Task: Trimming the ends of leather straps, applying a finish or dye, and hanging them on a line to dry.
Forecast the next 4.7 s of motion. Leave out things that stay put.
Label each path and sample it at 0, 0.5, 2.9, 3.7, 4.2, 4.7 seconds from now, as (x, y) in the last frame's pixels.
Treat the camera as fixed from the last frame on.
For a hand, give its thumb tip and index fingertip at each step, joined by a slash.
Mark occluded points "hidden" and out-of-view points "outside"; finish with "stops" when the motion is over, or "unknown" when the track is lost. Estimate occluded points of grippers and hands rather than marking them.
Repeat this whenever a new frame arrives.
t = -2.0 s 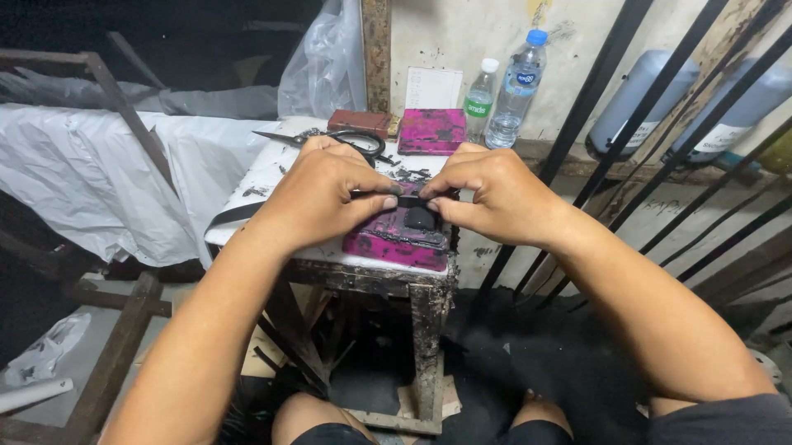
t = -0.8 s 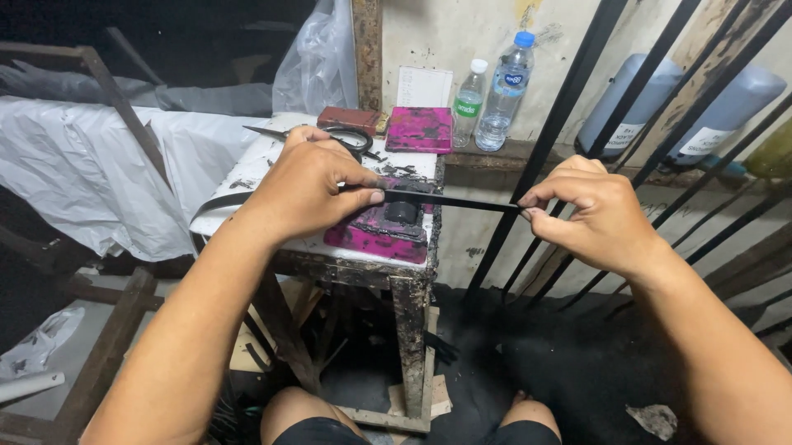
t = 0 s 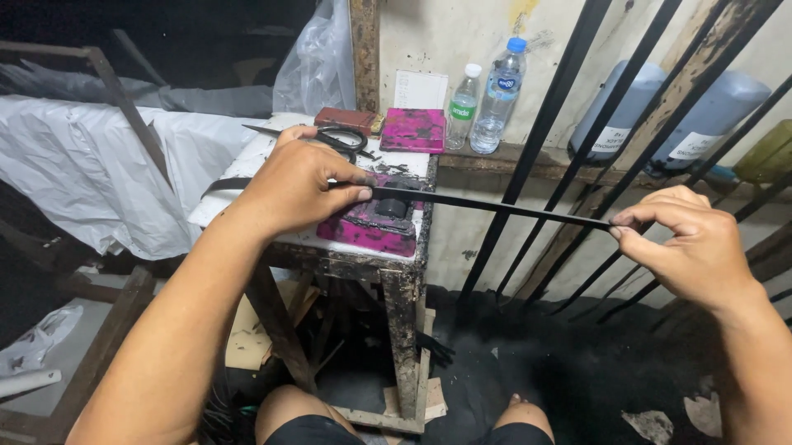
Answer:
long black leather strap: (408, 195) (431, 200) (538, 230) (556, 243) (574, 258) (578, 268)
left hand: (370, 198)/(372, 185) (368, 196)/(369, 186) (362, 197)/(366, 182) (359, 198)/(363, 187) (359, 203)/(364, 193) (355, 206)/(352, 199)
right hand: (619, 230)/(619, 226) (683, 248)/(689, 245) (749, 416)/(779, 378) unknown

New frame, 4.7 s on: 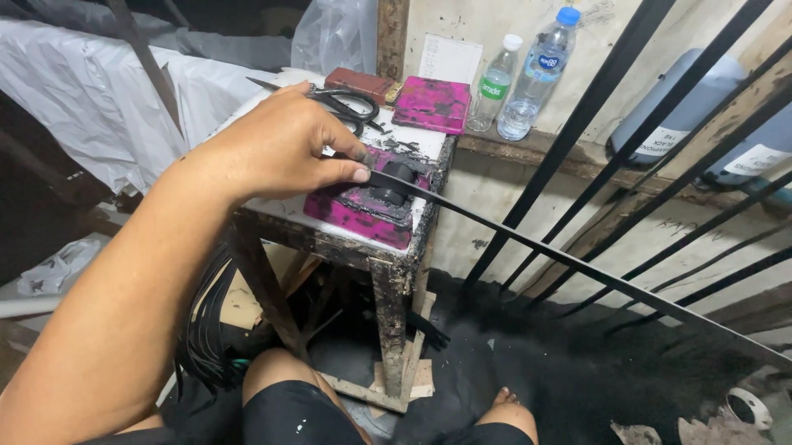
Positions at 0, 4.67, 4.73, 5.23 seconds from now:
long black leather strap: (600, 276) outside outside outside
left hand: (365, 180)/(363, 172) (486, 406)/(464, 398) (485, 416)/(463, 409) (498, 410)/(486, 413)
right hand: (469, 435)/(506, 389) outside outside outside

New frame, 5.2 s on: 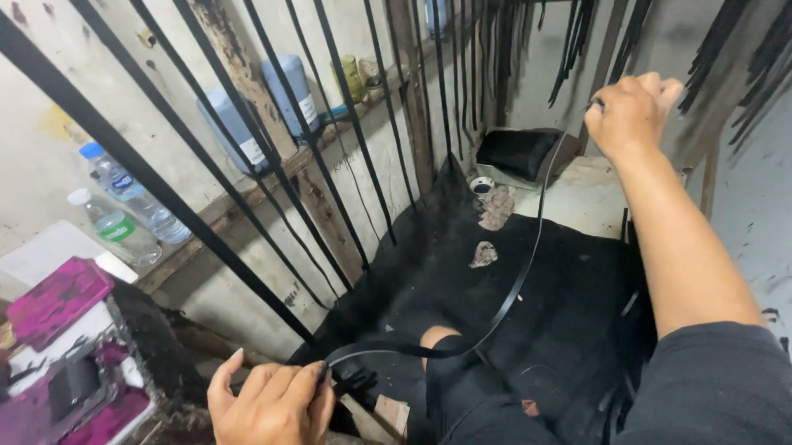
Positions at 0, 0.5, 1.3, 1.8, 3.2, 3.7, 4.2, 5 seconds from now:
long black leather strap: (507, 305) (487, 264) (537, 137) outside outside outside outside outside
right hand: (594, 102)/(598, 107) (559, 175)/(558, 180) (599, 110)/(594, 116) outside outside outside outside outside

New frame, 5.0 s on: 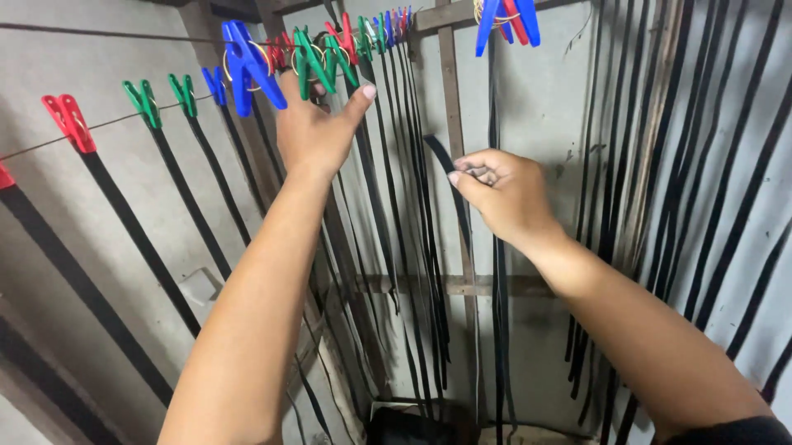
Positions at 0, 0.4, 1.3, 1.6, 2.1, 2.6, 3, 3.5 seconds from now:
long black leather strap: (499, 315) (504, 300) (438, 253) (432, 255) (430, 257) (408, 264) stops
left hand: (368, 88)/(311, 84) (325, 84)/(325, 77) (311, 64)/(318, 34) (310, 58)/(320, 31) (302, 53)/(325, 31) (292, 68)/(314, 21) (288, 91)/(322, 32) (306, 83)/(330, 28)
right hand: (455, 175)/(456, 164) (438, 145)/(439, 134) (411, 92)/(403, 92) (412, 96)/(400, 91) (404, 102)/(392, 91) (375, 124)/(369, 101) (364, 129)/(360, 105) (364, 136)/(361, 107)

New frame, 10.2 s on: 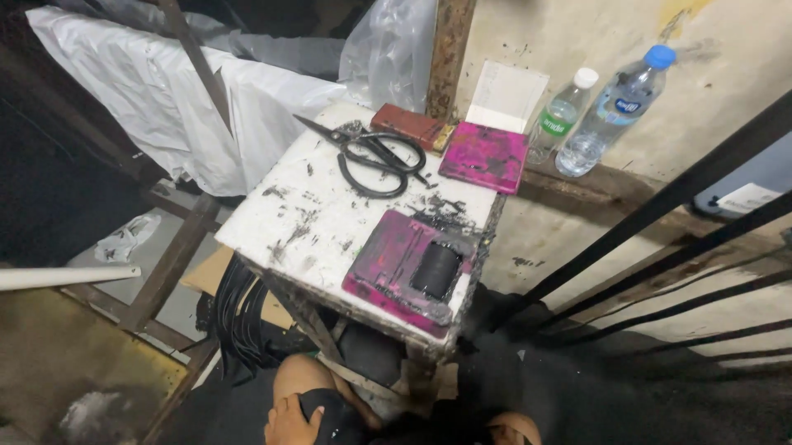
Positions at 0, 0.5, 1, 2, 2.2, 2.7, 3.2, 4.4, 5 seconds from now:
long black leather strap: hidden hidden (257, 290) (258, 351) (231, 347) (258, 338) (289, 342) (349, 430) (220, 233)
left hand: (321, 402)/(297, 398) (276, 355)/(274, 354) (266, 311)/(252, 310) (257, 354)/(262, 339) (225, 336)/(228, 330) (208, 315)/(207, 326) (236, 317)/(241, 321) (349, 436)/(359, 415) (204, 236)/(203, 218)

